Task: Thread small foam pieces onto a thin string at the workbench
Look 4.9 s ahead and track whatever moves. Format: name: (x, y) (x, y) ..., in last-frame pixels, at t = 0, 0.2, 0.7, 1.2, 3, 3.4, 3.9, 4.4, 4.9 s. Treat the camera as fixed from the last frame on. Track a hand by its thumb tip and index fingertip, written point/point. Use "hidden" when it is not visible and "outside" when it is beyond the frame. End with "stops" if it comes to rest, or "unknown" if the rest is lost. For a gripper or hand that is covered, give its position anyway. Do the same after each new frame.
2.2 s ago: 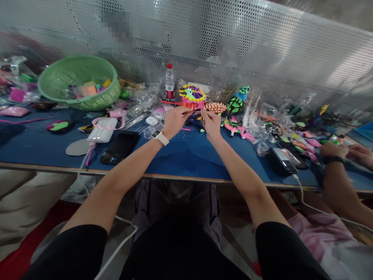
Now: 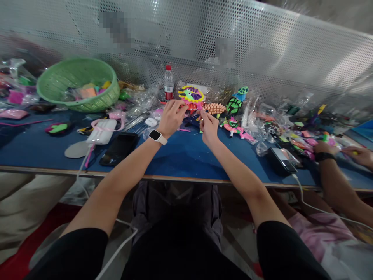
thin clear string with small pieces: (198, 128) (197, 129) (197, 125) (199, 122) (200, 121) (196, 117) stops
left hand: (184, 110)/(190, 108) (184, 111)/(190, 105) (187, 111)/(191, 111) (196, 115)/(195, 117) unknown
right hand: (201, 105)/(196, 115) (201, 106)/(196, 115) (202, 105)/(200, 117) (206, 105)/(203, 118) (208, 105)/(205, 115) (194, 115)/(193, 119) (196, 114)/(200, 117) (195, 115)/(197, 117) (195, 114)/(196, 116)

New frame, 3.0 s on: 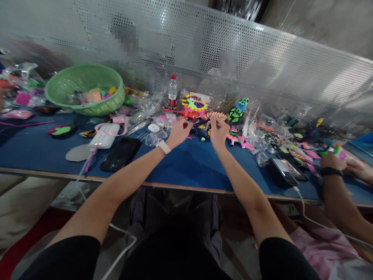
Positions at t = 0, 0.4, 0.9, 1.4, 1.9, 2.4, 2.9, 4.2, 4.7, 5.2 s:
right hand: (211, 114)/(208, 123) (197, 123)/(195, 126) (199, 122)/(202, 125) (199, 123)/(199, 124) (199, 122)/(198, 124) (199, 122)/(198, 124) stops

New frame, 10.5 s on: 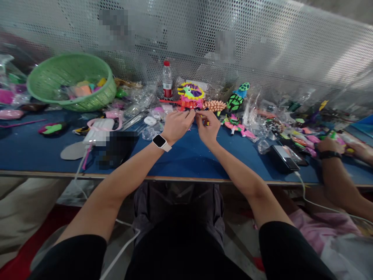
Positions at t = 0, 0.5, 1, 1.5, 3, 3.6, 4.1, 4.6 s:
thin clear string with small pieces: (196, 114) (196, 114) (196, 114) (195, 114) (196, 118) (195, 116) (196, 118) (197, 123)
right hand: (197, 113)/(194, 113) (197, 114)/(193, 114) (196, 114)/(193, 114) (195, 114)/(191, 114) (191, 117)/(189, 116) (195, 113)/(194, 115) (198, 111)/(197, 116) (198, 109)/(196, 112)

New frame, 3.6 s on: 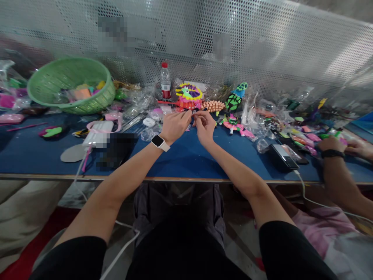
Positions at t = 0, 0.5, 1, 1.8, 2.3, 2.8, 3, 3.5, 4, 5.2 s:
thin clear string with small pieces: (193, 117) (195, 118) (195, 124) (195, 136) (196, 139) (196, 139) (196, 139) (196, 142) (193, 139) (194, 144)
left hand: (190, 116)/(191, 115) (190, 115)/(190, 118) (191, 116)/(192, 113) (193, 113)/(190, 119) (195, 113)/(192, 122) (196, 117)/(199, 121) (195, 115)/(198, 120) (195, 117)/(198, 117) (192, 115)/(194, 116) (192, 115)/(188, 122)
right hand: (193, 113)/(192, 116) (196, 111)/(195, 116) (196, 110)/(194, 113) (197, 108)/(197, 113) (197, 108)/(197, 116) (200, 106)/(198, 115) (198, 108)/(195, 114) (195, 109)/(196, 115) (197, 106)/(198, 113) (192, 114)/(191, 118)

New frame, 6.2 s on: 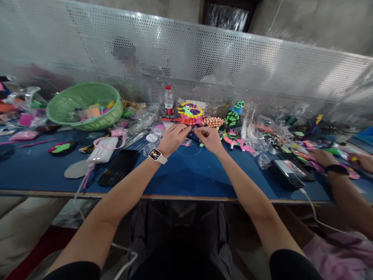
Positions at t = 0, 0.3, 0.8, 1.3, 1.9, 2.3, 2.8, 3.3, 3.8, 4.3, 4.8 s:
left hand: (186, 131)/(192, 129) (189, 130)/(193, 127) (193, 130)/(194, 135) (191, 133)/(192, 130) (196, 141)/(196, 136) (194, 134)/(195, 131) (193, 134)/(193, 132) (193, 131)/(192, 129) (193, 125)/(191, 130) (190, 129)/(190, 128) (188, 130)/(193, 129)

